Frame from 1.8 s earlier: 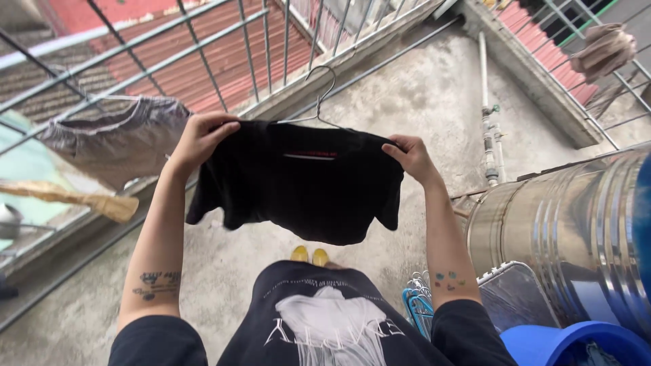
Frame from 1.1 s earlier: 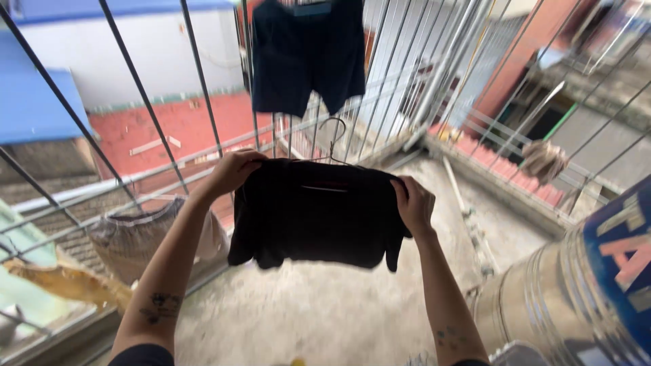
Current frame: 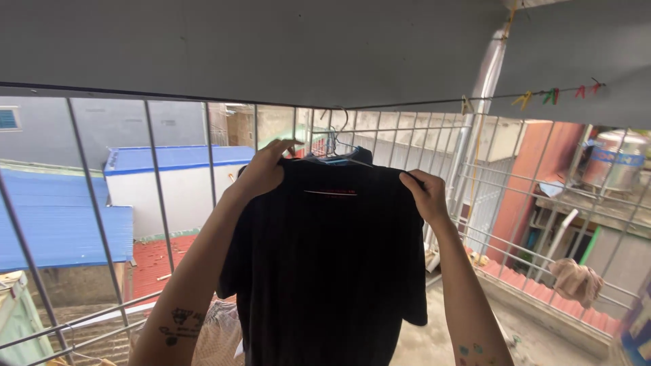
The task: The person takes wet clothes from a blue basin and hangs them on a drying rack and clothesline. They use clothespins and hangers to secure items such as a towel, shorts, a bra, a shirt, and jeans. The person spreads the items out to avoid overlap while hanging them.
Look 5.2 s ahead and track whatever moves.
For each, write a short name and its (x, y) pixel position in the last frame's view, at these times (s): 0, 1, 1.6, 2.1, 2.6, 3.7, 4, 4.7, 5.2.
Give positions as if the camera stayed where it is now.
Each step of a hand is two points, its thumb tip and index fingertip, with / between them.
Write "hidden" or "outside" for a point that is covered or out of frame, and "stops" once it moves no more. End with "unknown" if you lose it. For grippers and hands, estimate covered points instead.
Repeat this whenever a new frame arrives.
black T-shirt: (328, 264) (363, 191) (363, 191) (322, 262) (322, 279) (307, 355) stops
wire clothes hanger: (335, 148) (304, 162) (304, 162) (335, 140) (339, 137) hidden hidden hidden hidden
white clothespin: (467, 105) (463, 105) (466, 110) (345, 93) (338, 98) hidden hidden hidden hidden
left hand: (280, 165)/(299, 143) (444, 114)/(446, 99) (438, 126)/(456, 98) (340, 144)/(336, 145) (332, 142)/(338, 137) (435, 270)/(440, 241) outside outside outside
right hand: (401, 172)/(401, 186) (467, 103)/(454, 111) (467, 112)/(464, 112) (342, 97)/(352, 84) (335, 105)/(352, 99) (444, 269)/(448, 253) outside outside unknown

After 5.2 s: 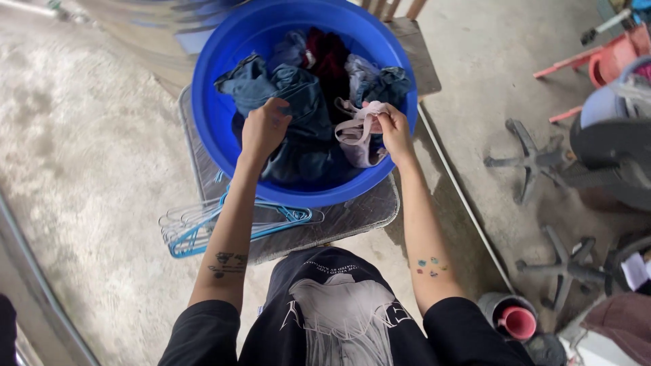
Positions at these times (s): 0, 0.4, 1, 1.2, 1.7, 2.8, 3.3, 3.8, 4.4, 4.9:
lilac lace bra: (361, 132) (377, 114) (412, 162) (441, 201) (479, 322) outside outside outside (436, 360) outside
left hand: (292, 119)/(290, 108) (363, 146)/(356, 108) (402, 177)/(405, 160) (436, 227)/(438, 219) (468, 251)/(447, 260) outside (419, 357)/(437, 355) (460, 334)/(458, 339) (455, 340)/(460, 351) outside/(456, 364)
right hand: (374, 110)/(368, 111) (453, 82)/(407, 75) (439, 164)/(433, 147) (448, 217)/(481, 181) (491, 343)/(485, 345) outside outside outside outside outside

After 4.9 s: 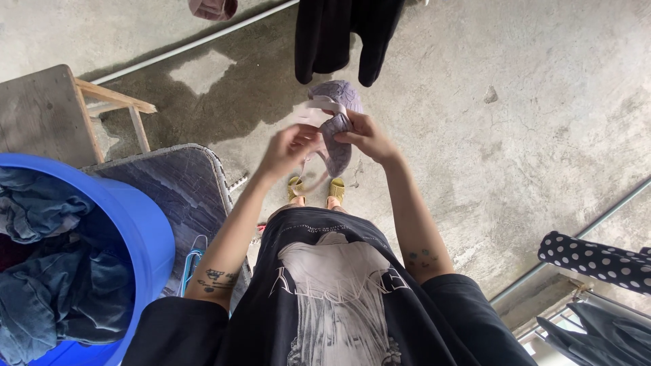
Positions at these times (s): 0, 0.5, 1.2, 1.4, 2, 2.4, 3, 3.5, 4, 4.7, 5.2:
lilac lace bra: (335, 122) (337, 131) (343, 126) (340, 111) (361, 110) (355, 119) (381, 125) (433, 158) (420, 149) (363, 148) (347, 157)
left hand: (323, 141)/(319, 128) (335, 174)/(332, 147) (332, 129)/(324, 98) (327, 127)/(319, 94) (332, 139)/(341, 112) (333, 143)/(331, 111) (357, 172)/(364, 124) (390, 180)/(390, 154) (388, 177)/(389, 161) (349, 155)/(346, 134) (339, 164)/(342, 146)
right hand: (329, 143)/(323, 124) (331, 142)/(335, 130) (371, 119)/(355, 116) (408, 117)/(401, 102) (388, 126)/(374, 121) (382, 127)/(384, 124) (396, 128)/(401, 118) (408, 144)/(420, 141) (409, 149)/(428, 154) (404, 155)/(404, 160) (378, 151)/(373, 124)

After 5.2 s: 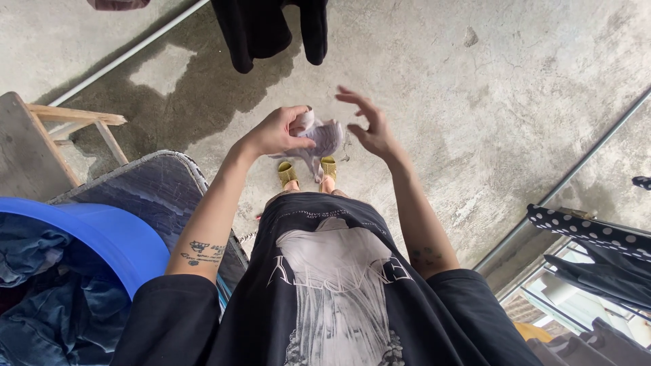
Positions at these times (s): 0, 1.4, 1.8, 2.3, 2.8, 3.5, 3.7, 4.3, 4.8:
lilac lace bra: (317, 137) (302, 107) (275, 89) (232, 82) (289, 113) (304, 118) (316, 105) (352, 92) (370, 117)
left hand: (311, 146)/(310, 127) (276, 101)/(277, 89) (238, 85)/(251, 68) (172, 82)/(194, 51) (278, 138)/(273, 133) (267, 112)/(291, 120) (284, 112)/(290, 117) (339, 137)/(330, 118) (335, 110)/(346, 116)
right hand: (347, 126)/(336, 98) (321, 141)/(318, 145) (336, 136)/(333, 134) (338, 146)/(339, 151) (312, 105)/(291, 102) (326, 112)/(314, 104) (340, 103)/(324, 97) (362, 96)/(354, 82) (417, 107)/(389, 92)

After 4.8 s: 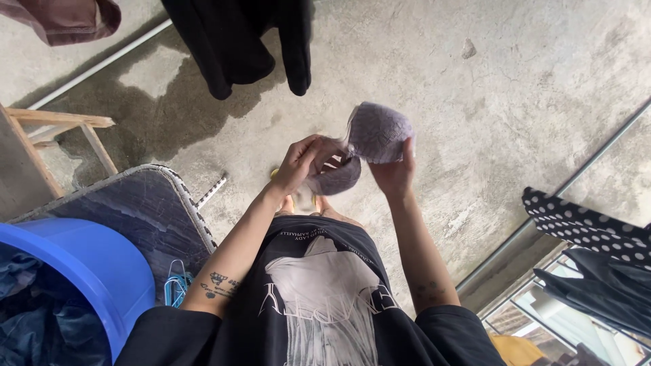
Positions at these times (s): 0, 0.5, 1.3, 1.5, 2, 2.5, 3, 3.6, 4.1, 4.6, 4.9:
lilac lace bra: (361, 144) (328, 173) (329, 162) (330, 166) (308, 151) (273, 162) (228, 172) (296, 152) (239, 200) (223, 114) (265, 75)
left hand: (324, 138)/(336, 145) (309, 140)/(322, 139) (328, 167)/(326, 167) (316, 153)/(325, 162) (303, 147)/(300, 148) (241, 165)/(248, 172) (161, 212)/(168, 212) (274, 181)/(265, 169) (213, 154)/(228, 161) (193, 99)/(181, 124) outside
right hand: (410, 135)/(382, 117) (350, 159)/(336, 162) (321, 163)/(330, 159) (316, 176)/(326, 164) (315, 202)/(317, 167) (289, 153)/(295, 122) (345, 66)/(350, 93) (239, 163)/(235, 166) (212, 144)/(132, 129) unknown

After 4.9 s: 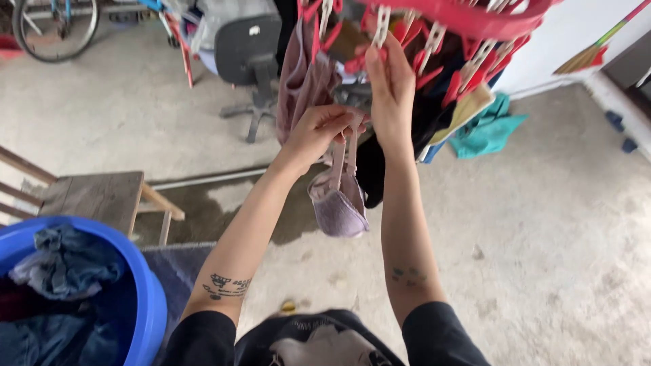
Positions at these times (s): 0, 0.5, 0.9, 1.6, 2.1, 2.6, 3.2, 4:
lilac lace bra: (338, 203) (321, 178) (339, 186) (376, 173) (376, 173) hidden hidden hidden
blue jeans: (61, 344) (61, 344) (61, 344) (61, 344) (61, 344) (61, 344) outside outside
left hand: (352, 115)/(365, 120) (370, 97)/(370, 77) (381, 107)/(382, 75) (261, 231)/(257, 222) (94, 353)/(78, 350) (108, 363)/outside outside outside
right hand: (372, 52)/(377, 21) (410, 68)/(406, 69) (397, 74)/(397, 74) (226, 217)/(226, 212) (114, 309)/(103, 301) (55, 357)/outside (100, 360)/(96, 364) outside

